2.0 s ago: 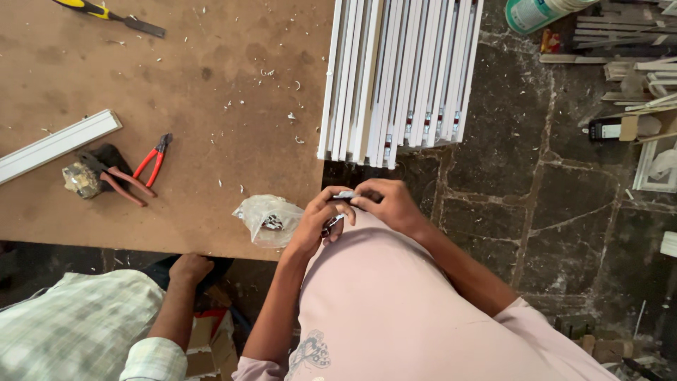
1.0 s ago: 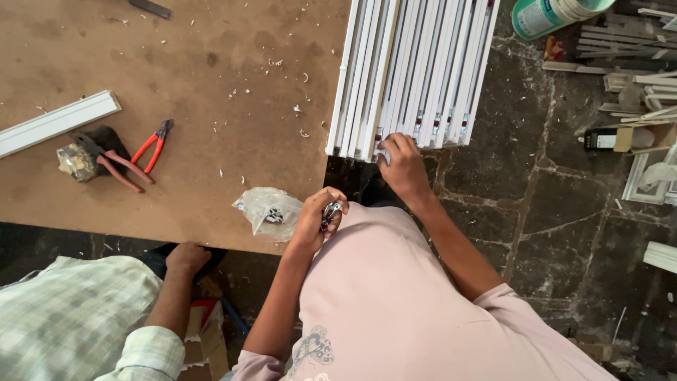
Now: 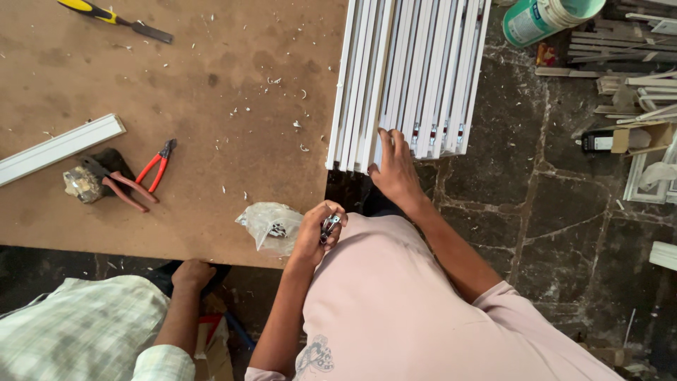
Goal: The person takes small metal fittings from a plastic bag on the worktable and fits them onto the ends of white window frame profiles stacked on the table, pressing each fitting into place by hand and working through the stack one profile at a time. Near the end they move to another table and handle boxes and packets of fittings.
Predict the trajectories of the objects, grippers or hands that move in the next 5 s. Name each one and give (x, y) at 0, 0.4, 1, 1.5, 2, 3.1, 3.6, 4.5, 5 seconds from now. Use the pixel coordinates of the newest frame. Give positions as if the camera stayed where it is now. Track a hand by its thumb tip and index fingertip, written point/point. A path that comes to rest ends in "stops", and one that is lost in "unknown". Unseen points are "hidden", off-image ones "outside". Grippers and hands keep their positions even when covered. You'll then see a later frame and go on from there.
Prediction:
small handful of metal fittings: (329, 226) (320, 225) (312, 215) (313, 212) (312, 215) (313, 215) (311, 217) (312, 222) (322, 195)
metal fitting with red roller: (399, 100) (421, 31) outside outside outside outside outside outside hidden
left hand: (330, 206)/(338, 213) (315, 204)/(327, 211) (309, 194)/(317, 197) (310, 193)/(318, 196) (309, 195)/(318, 198) (309, 196)/(318, 199) (308, 198)/(316, 200) (310, 203)/(318, 205) (304, 171)/(328, 165)
right hand: (372, 167)/(383, 128) (412, 29)/(405, 8) outside outside outside outside outside outside (363, 148)/(365, 126)

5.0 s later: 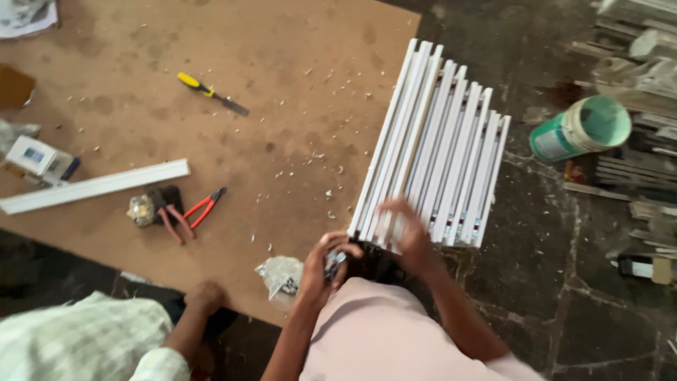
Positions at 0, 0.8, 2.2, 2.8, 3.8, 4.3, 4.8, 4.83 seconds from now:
small handful of metal fittings: (334, 264) (358, 300) hidden hidden hidden hidden hidden hidden
metal fitting with red roller: hidden (366, 277) (401, 248) (397, 235) stops
left hand: (324, 239)/(345, 238) (364, 280)/(368, 289) (327, 285)/(333, 293) (308, 301)/(308, 309) (308, 318)/(302, 326) (305, 320)/(298, 326) (294, 317)/(298, 335) (294, 317)/(299, 333)
right hand: (376, 229)/(381, 211) (371, 286)/(373, 271) (398, 248)/(398, 240) (405, 242)/(399, 231) (404, 246)/(398, 237) (407, 245)/(400, 232) (330, 316)/(320, 314) (319, 311)/(308, 308)

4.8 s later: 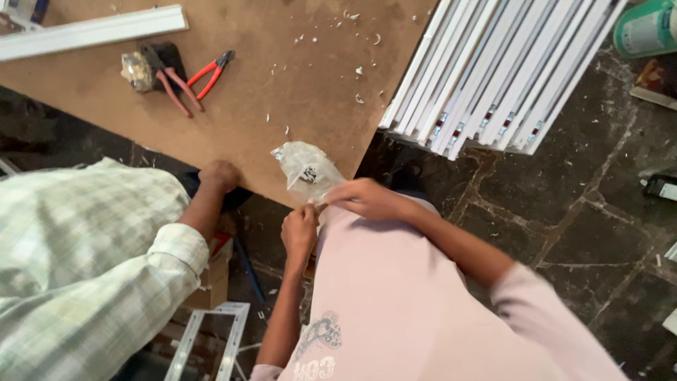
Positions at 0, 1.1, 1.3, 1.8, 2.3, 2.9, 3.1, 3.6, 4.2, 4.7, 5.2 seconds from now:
large handful of metal fittings: hidden hidden (309, 169) (351, 189) (386, 174) (401, 164) (395, 160) (397, 146) (379, 157) (370, 156) (368, 160)
metal fitting with red roller: hidden hidden hidden hidden (423, 156) (418, 148) (409, 154) (415, 136) (426, 122) (427, 112) (441, 96)
left hand: (311, 203)/(316, 218) (308, 187)/(315, 199) (301, 181)/(314, 195) (345, 157)/(360, 164) (395, 152)/(400, 167) (415, 143)/(412, 155) (409, 142)/(403, 154) (400, 121)/(400, 141) (386, 133)/(386, 147) (378, 132)/(377, 147) (375, 134)/(375, 149)
right hand: (341, 201)/(329, 198) (301, 164)/(299, 163) (303, 171)/(298, 168) (356, 193)/(353, 181) (429, 164)/(431, 150) (430, 144)/(431, 121) (418, 157)/(418, 121) (423, 142)/(424, 135) (424, 127)/(430, 119) (425, 134)/(423, 127) (431, 120)/(447, 85)

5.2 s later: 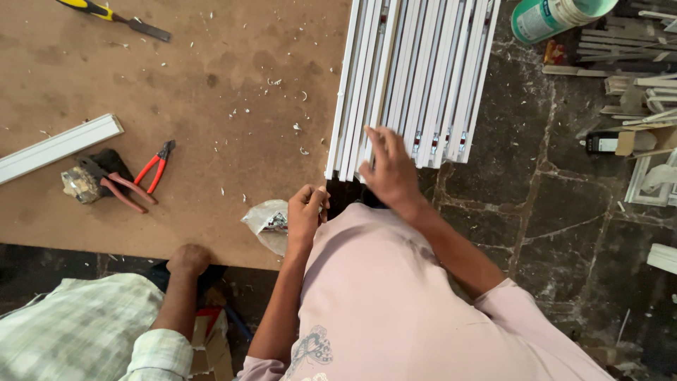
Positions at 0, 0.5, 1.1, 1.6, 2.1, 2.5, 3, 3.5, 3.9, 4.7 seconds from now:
large handful of metal fittings: (322, 212) (307, 209) (307, 199) (308, 199) (313, 200) (315, 202) (310, 211) (322, 203) (341, 208) (338, 222)
metal fitting with red roller: (369, 138) (388, 15) outside outside outside outside outside hidden hidden hidden
left hand: (322, 187)/(326, 200) (304, 185)/(308, 198) (303, 178)/(307, 190) (304, 178)/(308, 189) (312, 177)/(316, 190) (316, 180)/(319, 193) (308, 189)/(313, 200) (305, 179)/(329, 184) (333, 179)/(351, 182) (341, 199)/(342, 215)
right hand: (367, 162)/(370, 130) (401, 18)/(384, 15) outside outside outside (398, 12)/outside (399, 19)/(383, 4) (335, 169)/(337, 151) (342, 205)/(337, 181) (362, 214)/(360, 203)

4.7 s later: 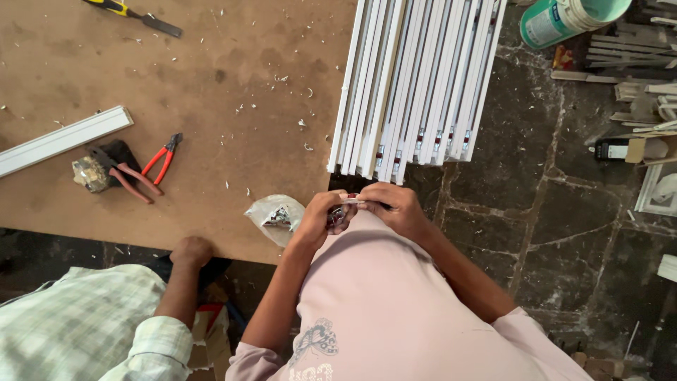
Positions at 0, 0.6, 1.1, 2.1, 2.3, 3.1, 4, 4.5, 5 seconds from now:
large handful of metal fittings: (338, 216) (336, 217) (332, 221) (335, 220) (332, 219) (314, 200) (305, 203) stops
metal fitting with red roller: (352, 198) (362, 149) stops
metal fitting with red roller: hidden hidden hidden (336, 213) (344, 197) (344, 167) (354, 123) (340, 153) (341, 150)
left hand: (342, 193)/(342, 209) (334, 187)/(344, 206) (330, 190)/(340, 207) (329, 184)/(343, 199) (331, 189)/(342, 202) (310, 178)/(322, 187) (301, 180)/(313, 190) stops
right hand: (362, 208)/(361, 197) (360, 168)/(361, 161) (373, 163)/(365, 156) (338, 226)/(334, 208) (342, 204)/(344, 194) (339, 164)/(341, 152) (347, 123)/(351, 118) (332, 164)/(336, 159) (340, 162)/(341, 148)

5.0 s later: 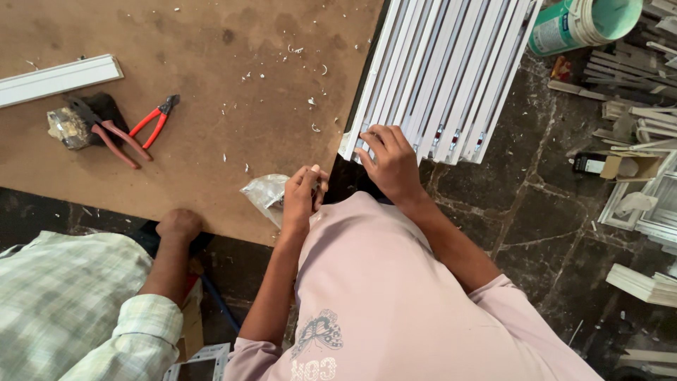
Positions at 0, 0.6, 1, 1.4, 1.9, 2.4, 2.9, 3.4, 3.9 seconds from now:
large handful of metal fittings: (316, 190) (313, 191) (314, 190) (323, 188) (325, 200) (332, 187) (325, 191) (319, 194) (319, 195)
metal fitting with red roller: hidden hidden hidden hidden (330, 189) (360, 159) (360, 148) (359, 140) (360, 137)
left hand: (314, 168)/(324, 178) (312, 168)/(322, 179) (313, 169)/(323, 179) (315, 162)/(332, 172) (320, 163)/(343, 170) (329, 162)/(339, 169) (323, 166)/(333, 176) (317, 170)/(326, 180) (316, 171)/(327, 182)
right hand: (359, 153)/(363, 139) (348, 155)/(364, 137) (338, 158)/(361, 122) (341, 177)/(343, 156) (340, 205)/(337, 195) (363, 167)/(367, 161) (359, 156)/(364, 148) (371, 153)/(362, 143) (371, 152)/(363, 139)

